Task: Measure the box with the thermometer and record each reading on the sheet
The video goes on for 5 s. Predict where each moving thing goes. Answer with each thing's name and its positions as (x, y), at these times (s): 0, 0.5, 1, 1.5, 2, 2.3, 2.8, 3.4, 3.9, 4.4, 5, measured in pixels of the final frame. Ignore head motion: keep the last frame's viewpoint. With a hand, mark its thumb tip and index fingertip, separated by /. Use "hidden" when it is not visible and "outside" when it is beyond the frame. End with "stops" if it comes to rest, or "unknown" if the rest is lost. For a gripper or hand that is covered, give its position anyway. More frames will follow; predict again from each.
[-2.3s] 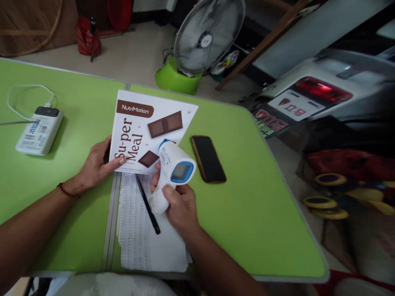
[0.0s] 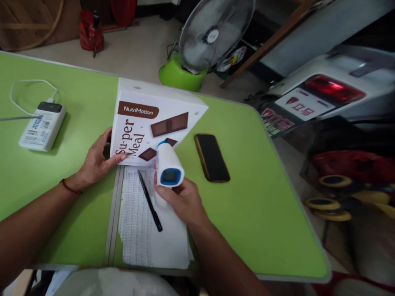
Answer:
white NutriMotion Super Meal box: (156, 121) (156, 114) (162, 111) stops
white and blue infrared thermometer: (167, 171) (179, 165) (182, 171) stops
black pen: (150, 201) (150, 201) (149, 192) (176, 195) (179, 192) (177, 194) stops
left hand: (128, 155)/(122, 135) (127, 149)/(122, 133) (137, 174)/(115, 126) (138, 181)/(116, 127) (139, 181)/(118, 129) stops
right hand: (152, 186)/(154, 178) (176, 174)/(181, 162) (149, 193)/(144, 186) (161, 180)/(154, 178) (153, 183)/(155, 182) (153, 183)/(154, 186) stops

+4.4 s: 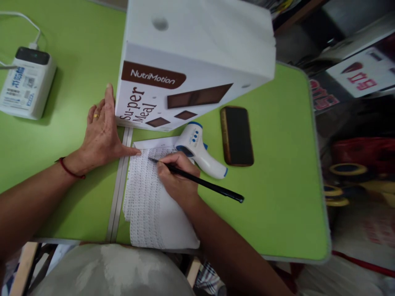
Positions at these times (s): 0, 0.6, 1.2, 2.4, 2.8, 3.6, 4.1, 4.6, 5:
white NutriMotion Super Meal box: (191, 57) (191, 57) (191, 57) (191, 57) (191, 57) (191, 57) (191, 57) (182, 63) (172, 55)
white and blue infrared thermometer: (199, 149) (199, 149) (199, 149) (199, 149) (199, 149) (199, 149) (199, 149) (193, 145) (222, 131)
black pen: (197, 179) (198, 180) (199, 181) (198, 181) (200, 181) (201, 182) (176, 185) (167, 208) (167, 208)
left hand: (143, 158)/(122, 93) (144, 158)/(123, 94) (143, 157)/(123, 94) (143, 158)/(124, 95) (143, 155)/(124, 99) (142, 159)/(124, 96) (144, 144)/(123, 83) (141, 130)/(128, 92) (134, 118)/(120, 89)
right hand: (161, 164)/(160, 167) (161, 165)/(161, 168) (160, 165)/(162, 169) (159, 166)/(161, 170) (161, 165)/(162, 169) (162, 165)/(164, 170) (161, 165)/(151, 166) (187, 158)/(197, 136) (200, 150)/(221, 131)

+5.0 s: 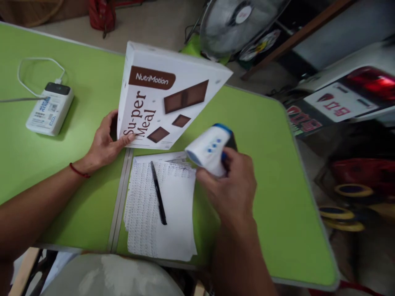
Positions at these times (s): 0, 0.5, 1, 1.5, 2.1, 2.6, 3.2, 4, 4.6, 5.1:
white NutriMotion Super Meal box: (167, 95) (172, 106) (172, 106) (172, 105) (173, 105) (173, 106) (172, 106) (179, 103) (183, 101) (183, 101)
white and blue infrared thermometer: (212, 150) (174, 170) (170, 165) (168, 166) (167, 166) (168, 167) (171, 165) (189, 160) (192, 167) (192, 167)
black pen: (159, 193) (159, 193) (159, 193) (159, 193) (159, 193) (159, 193) (159, 193) (159, 193) (174, 193) (199, 188)
left hand: (138, 137)/(127, 113) (137, 141)/(136, 128) (135, 141)/(136, 128) (135, 142)/(136, 126) (135, 142)/(136, 127) (136, 143)/(135, 129) (134, 143)/(128, 118) (140, 143)/(134, 125) (144, 170)/(127, 116) (145, 171)/(130, 121)
right hand: (195, 166)/(212, 150) (160, 178)/(153, 171) (155, 176)/(153, 181) (153, 178)/(149, 183) (151, 178)/(147, 181) (154, 179)/(149, 180) (155, 178)/(159, 173) (181, 168)/(191, 162) (171, 178)/(166, 164) (163, 172)/(158, 171)

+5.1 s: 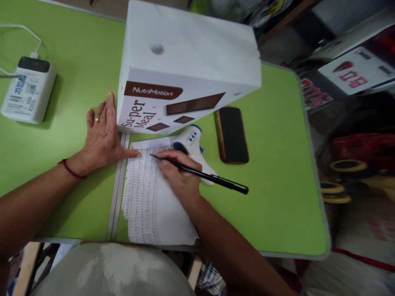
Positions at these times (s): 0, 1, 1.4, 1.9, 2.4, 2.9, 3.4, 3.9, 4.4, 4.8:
black pen: (201, 173) (190, 176) (191, 176) (191, 177) (192, 178) (191, 177) (192, 176) stops
right hand: (161, 159)/(157, 158) (156, 161)/(154, 164) (157, 161)/(156, 165) (157, 161)/(157, 165) (157, 163)/(158, 166) (156, 162)/(155, 165) (157, 162)/(157, 165) stops

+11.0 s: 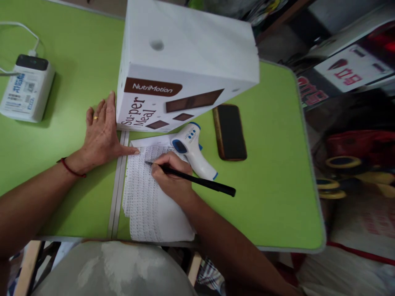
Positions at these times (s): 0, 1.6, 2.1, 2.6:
white NutriMotion Super Meal box: (185, 64) (185, 64) (172, 76) (155, 82)
white and blue infrared thermometer: (192, 149) (192, 149) (192, 149) (197, 141)
black pen: (191, 178) (195, 177) (156, 176) (153, 175)
left hand: (142, 157)/(122, 100) (140, 157)/(122, 102) (132, 129)/(121, 89) (122, 115)/(116, 85)
right hand: (154, 166)/(156, 169) (158, 165)/(160, 170) (162, 161)/(147, 156) (192, 151)/(197, 144)

